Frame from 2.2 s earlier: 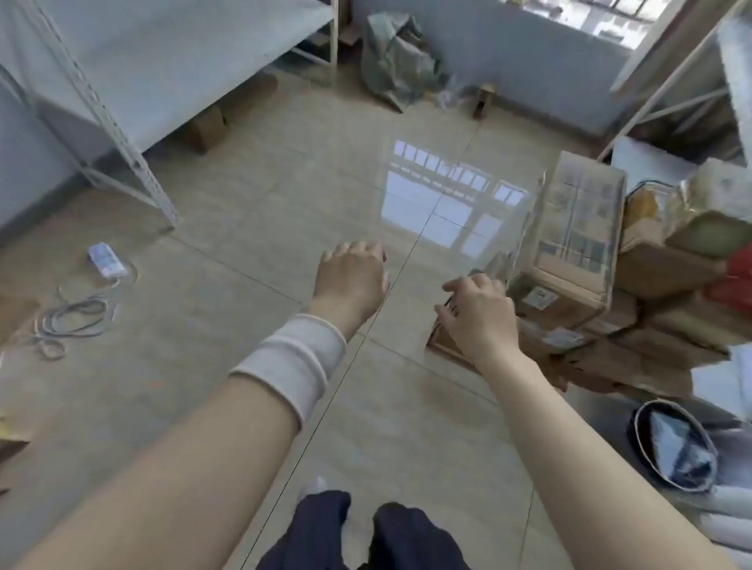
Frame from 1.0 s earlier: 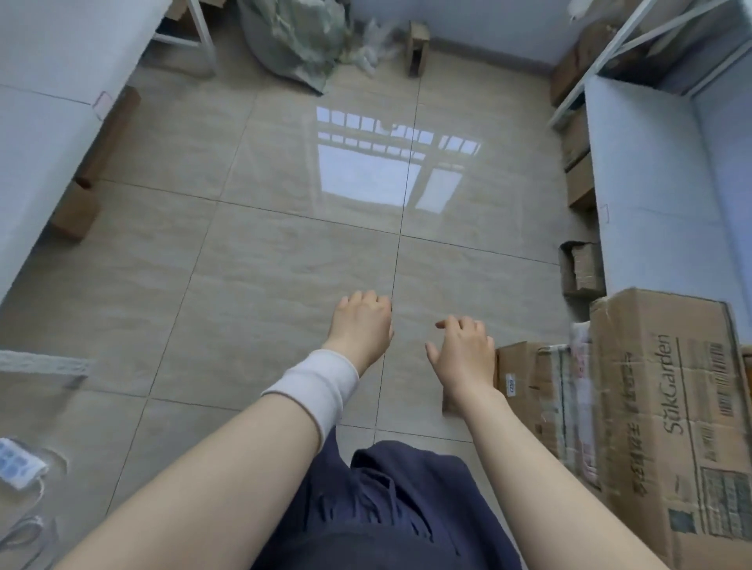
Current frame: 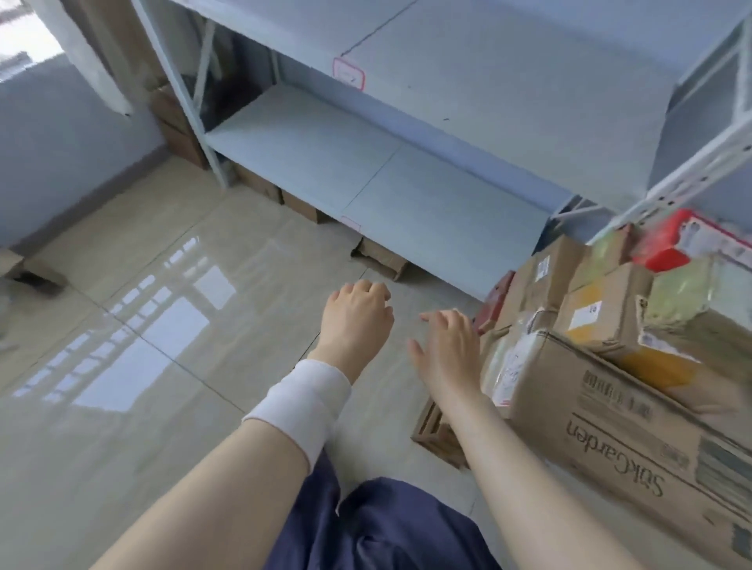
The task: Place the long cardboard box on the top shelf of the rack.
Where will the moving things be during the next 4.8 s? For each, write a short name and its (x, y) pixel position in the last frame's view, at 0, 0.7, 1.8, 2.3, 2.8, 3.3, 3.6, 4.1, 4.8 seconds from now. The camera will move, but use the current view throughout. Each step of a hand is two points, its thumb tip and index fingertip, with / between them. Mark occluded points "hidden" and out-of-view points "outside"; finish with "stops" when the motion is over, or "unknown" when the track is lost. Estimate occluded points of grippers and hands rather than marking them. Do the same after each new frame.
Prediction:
long SukGarden cardboard box: (629, 452) (629, 452) (627, 448) (626, 450) (647, 541) outside outside hidden hidden
left hand: (387, 298)/(384, 285) (547, 312)/(555, 308) (569, 347)/(555, 350) (566, 351)/(561, 355) (567, 405)/(587, 412) outside outside unknown
right hand: (412, 331)/(424, 307) (536, 359)/(569, 364) (547, 432)/(540, 453) (541, 430)/(542, 449) (524, 478)/(531, 515) outside unknown

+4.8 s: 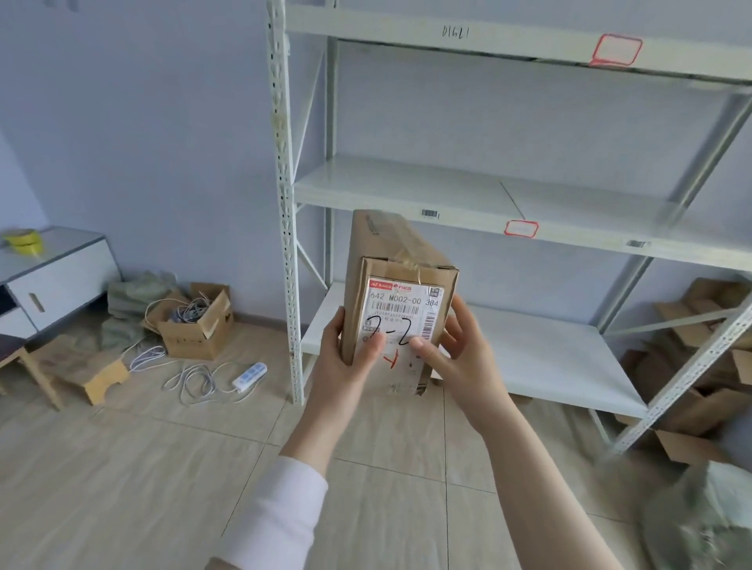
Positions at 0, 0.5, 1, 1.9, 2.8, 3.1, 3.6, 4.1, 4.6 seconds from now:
long SukGarden cardboard box: (397, 300) (399, 200) (361, 154) (362, 145) stops
left hand: (391, 333)/(358, 307) (393, 245)/(367, 210) (353, 196)/(344, 168) (355, 182)/(350, 160) (349, 188)/(348, 169) (351, 184)/(349, 166) (356, 178)/(353, 162) (357, 176)/(353, 159) (345, 191)/(341, 175)
right hand: (409, 339)/(434, 285) (406, 240)/(428, 202) (369, 201)/(389, 163) (367, 184)/(382, 159) (365, 190)/(376, 176) (366, 185)/(376, 170) (370, 180)/(380, 167) (369, 178)/(384, 168) (366, 197)/(377, 183)

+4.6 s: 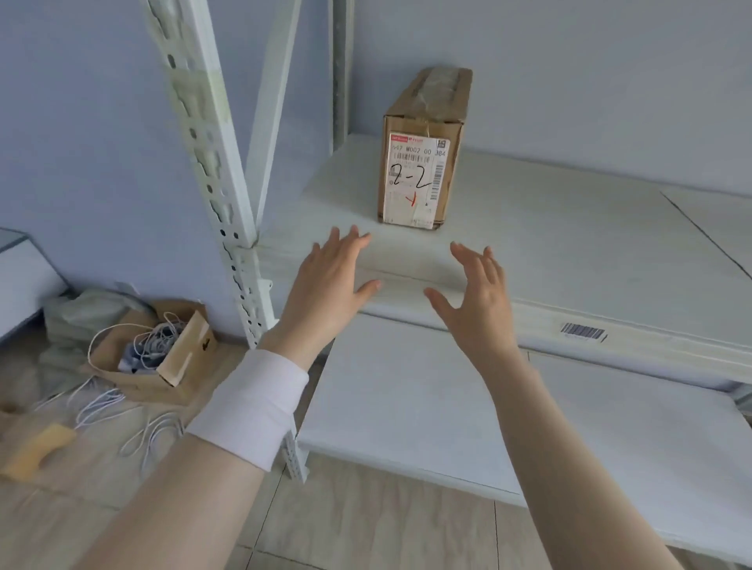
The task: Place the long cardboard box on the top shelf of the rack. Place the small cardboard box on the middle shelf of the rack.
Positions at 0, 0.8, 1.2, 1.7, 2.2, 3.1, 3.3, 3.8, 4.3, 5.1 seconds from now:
left hand: (377, 278)/(366, 231) outside outside unknown
right hand: (429, 289)/(454, 248) outside outside unknown

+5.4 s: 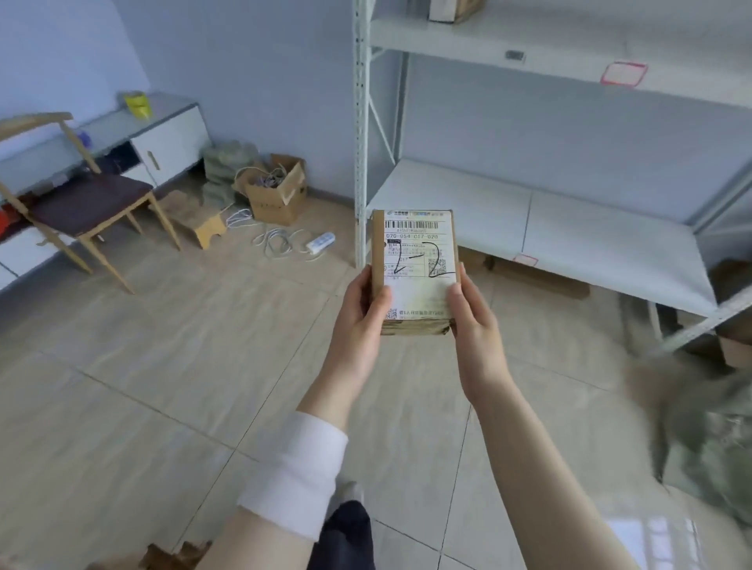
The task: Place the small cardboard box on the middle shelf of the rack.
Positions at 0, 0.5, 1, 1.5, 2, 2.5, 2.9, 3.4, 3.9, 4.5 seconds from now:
small cardboard box with greenish tape: (415, 270) (502, 178) (544, 135) (594, 78) (565, 9) outside (546, 6) (546, 9) (548, 3) outside
left hand: (392, 285)/(396, 263) (484, 177)/(487, 175) (527, 133)/(536, 128) (577, 78)/(576, 72) (546, 16)/(545, 7) (524, 26)/(523, 5) (521, 37)/(520, 10) (528, 34)/(524, 11) (530, 27)/(528, 9) (517, 25)/(508, 8)
right hand: (448, 283)/(451, 261) (525, 187)/(531, 182) (562, 148)/(567, 141) (607, 92)/(609, 82) (573, 25)/(579, 15) (550, 23)/(564, 5) (546, 31)/(563, 6) (543, 39)/(557, 25) (547, 31)/(559, 21) (549, 30)/(573, 17)

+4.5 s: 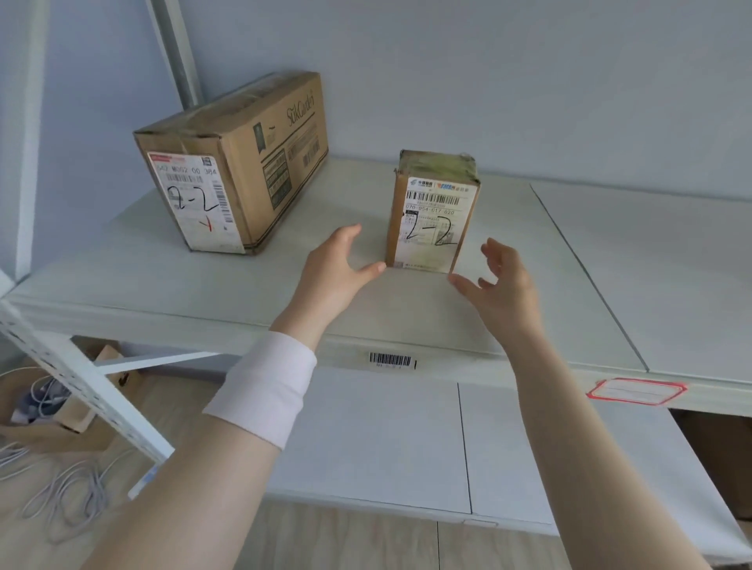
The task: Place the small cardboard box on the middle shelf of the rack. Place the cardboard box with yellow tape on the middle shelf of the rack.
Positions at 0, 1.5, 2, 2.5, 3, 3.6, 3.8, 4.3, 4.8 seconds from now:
left hand: (381, 266)/(355, 224) outside unknown
right hand: (450, 277)/(489, 242) outside unknown

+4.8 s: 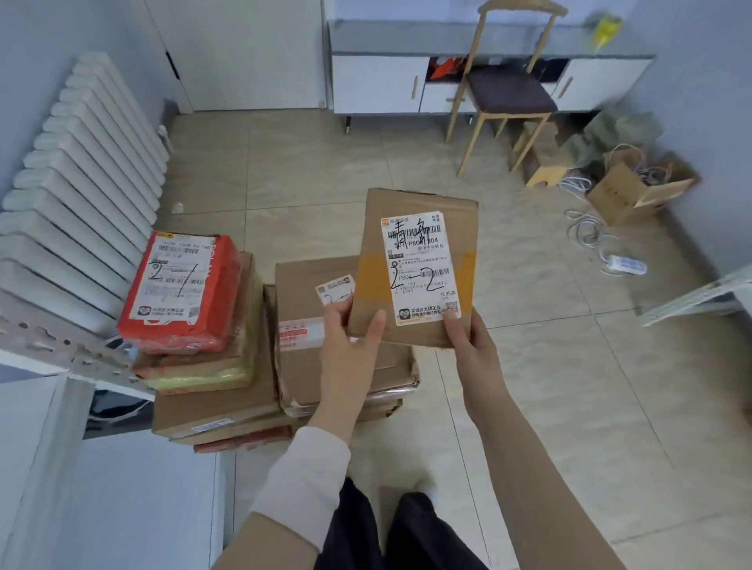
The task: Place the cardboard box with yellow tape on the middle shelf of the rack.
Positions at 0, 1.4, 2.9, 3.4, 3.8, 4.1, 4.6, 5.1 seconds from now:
cardboard box with yellow tape: (415, 268) outside outside outside outside outside outside outside
left hand: (383, 312)/(361, 297) outside outside outside outside outside outside outside
right hand: (445, 308)/(445, 292) outside outside outside outside outside outside outside

